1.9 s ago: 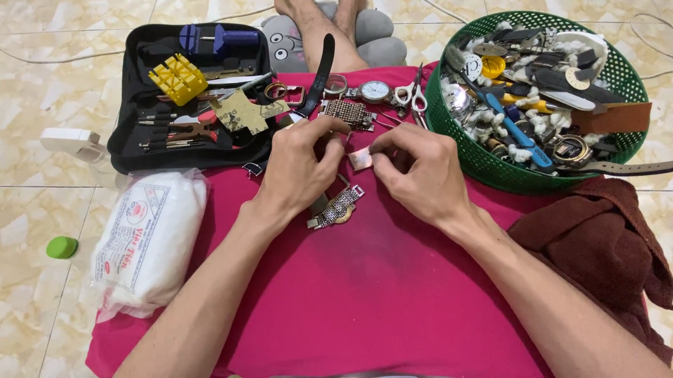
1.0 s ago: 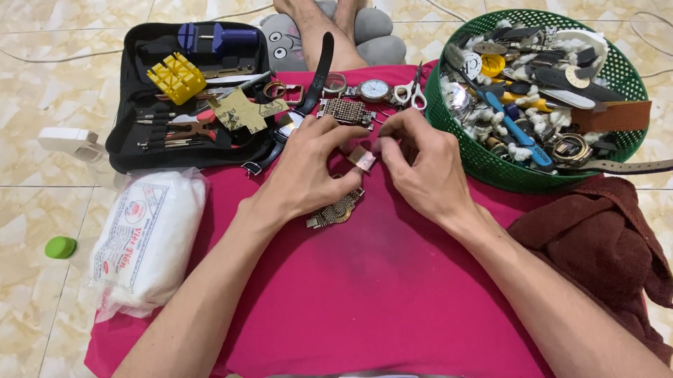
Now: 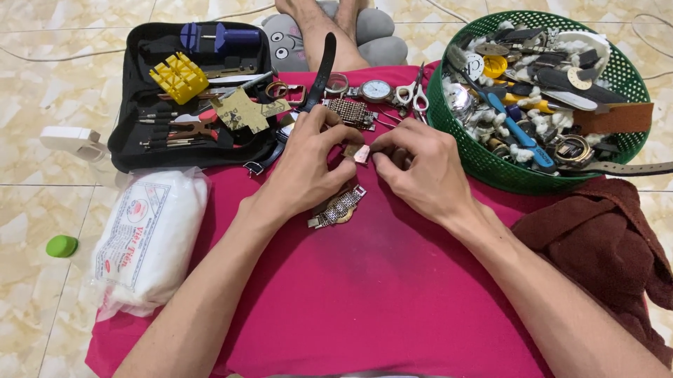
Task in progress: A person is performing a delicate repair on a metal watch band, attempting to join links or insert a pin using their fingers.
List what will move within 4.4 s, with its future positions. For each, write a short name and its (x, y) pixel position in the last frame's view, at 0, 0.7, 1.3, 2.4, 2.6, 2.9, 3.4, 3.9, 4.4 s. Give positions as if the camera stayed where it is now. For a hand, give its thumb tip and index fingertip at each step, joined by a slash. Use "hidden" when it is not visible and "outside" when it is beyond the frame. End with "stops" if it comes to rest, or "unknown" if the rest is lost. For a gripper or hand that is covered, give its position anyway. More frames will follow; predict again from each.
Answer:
right hand: (381, 154)/(374, 148) (375, 154)/(370, 150) (372, 162)/(368, 158) (377, 160)/(374, 158) (374, 162)/(370, 159) (377, 154)/(373, 151) (377, 157)/(372, 153) (370, 165)/(367, 160) (371, 166)/(367, 162)

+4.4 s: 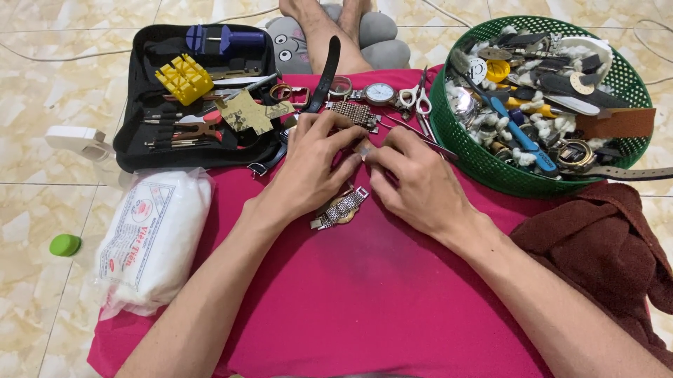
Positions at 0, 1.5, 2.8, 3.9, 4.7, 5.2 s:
right hand: (373, 167)/(369, 162) (375, 167)/(370, 161) (381, 155)/(376, 155) (375, 160)/(368, 160) stops

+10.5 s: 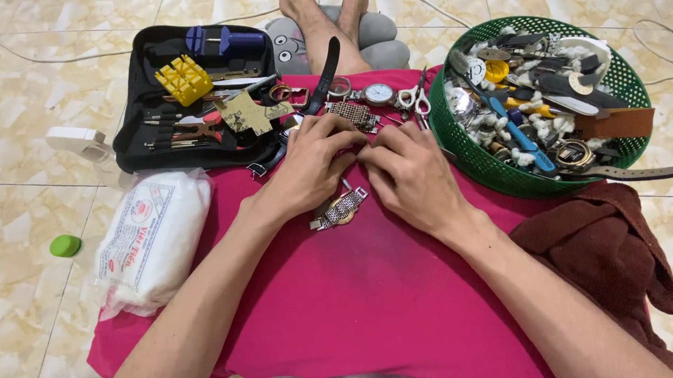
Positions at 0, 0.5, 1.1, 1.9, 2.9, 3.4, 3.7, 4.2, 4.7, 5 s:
metal tweezers: (391, 122) (391, 122) (391, 122) (391, 122) (391, 122) (391, 122) (391, 122) (391, 122) (391, 122) (395, 142)
left hand: (353, 158)/(366, 144) (354, 156)/(367, 143) (354, 157)/(367, 144) (359, 166)/(369, 143) (355, 156)/(365, 135) (356, 158)/(364, 137) (353, 156)/(362, 134) (361, 160)/(358, 137) (361, 166)/(361, 140) (363, 170)/(362, 147)
right hand: (367, 162)/(362, 162) (366, 162)/(360, 162) (372, 159)/(369, 157) (379, 152)/(375, 150) (375, 159)/(373, 155) (382, 152)/(378, 151) (396, 141)/(394, 133) (413, 151)/(408, 125) (417, 147)/(402, 123) (398, 154)/(399, 140)

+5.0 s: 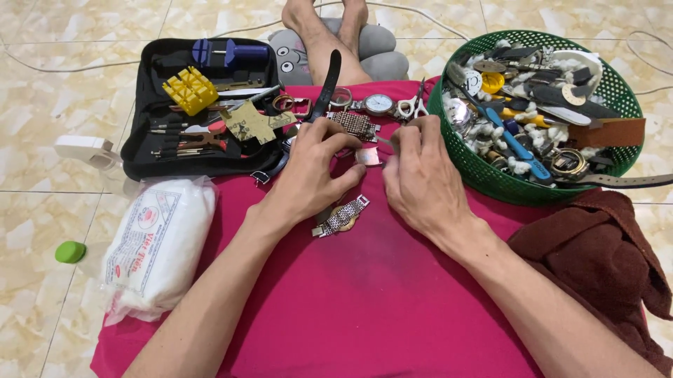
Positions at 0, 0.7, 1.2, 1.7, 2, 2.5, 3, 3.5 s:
metal tweezers: (392, 144) (391, 133) (386, 138) (374, 155) (371, 156) (377, 155) (384, 147) (387, 146)
left hand: (361, 171)/(360, 148) (333, 143)/(340, 134) (364, 168)/(349, 154) (359, 164)/(342, 148) (359, 163)/(342, 148) (358, 159)/(342, 149) (360, 163)/(341, 152) (361, 167)/(341, 150)
right hand: (396, 155)/(397, 141) (393, 138)/(394, 130) (386, 141)/(387, 136) (377, 159)/(378, 156) (372, 159)/(370, 157) (382, 156)/(387, 156) (391, 149)/(396, 151) (392, 148)/(394, 148)

